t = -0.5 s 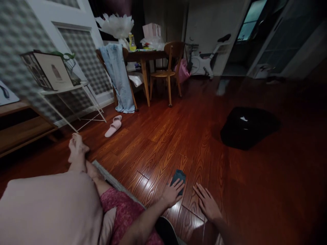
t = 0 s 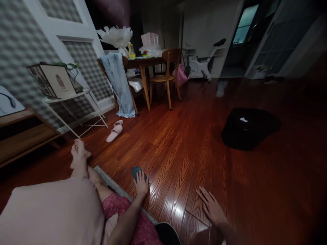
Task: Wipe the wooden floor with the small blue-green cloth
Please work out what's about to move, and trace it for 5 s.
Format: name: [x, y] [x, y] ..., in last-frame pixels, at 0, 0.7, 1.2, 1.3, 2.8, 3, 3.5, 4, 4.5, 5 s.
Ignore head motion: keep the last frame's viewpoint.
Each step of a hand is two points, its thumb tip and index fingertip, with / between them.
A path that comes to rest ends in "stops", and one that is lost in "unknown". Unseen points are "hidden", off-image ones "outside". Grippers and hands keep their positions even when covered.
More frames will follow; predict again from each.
small blue-green cloth: [139, 177] [160, 177] [172, 186] [177, 191] [160, 178] [157, 178] [164, 184] [160, 178] [176, 192] [146, 181]
left hand: [147, 178]/[144, 170] [164, 189]/[166, 177] [176, 205]/[179, 191] [182, 212]/[186, 197] [160, 185]/[166, 177] [157, 183]/[161, 176] [166, 195]/[171, 181] [160, 190]/[165, 177] [175, 204]/[181, 189] [152, 187]/[150, 176]
right hand: [203, 203]/[196, 191] [204, 203]/[196, 191] [203, 203]/[196, 190] [203, 203]/[195, 190] [204, 201]/[199, 187] stops

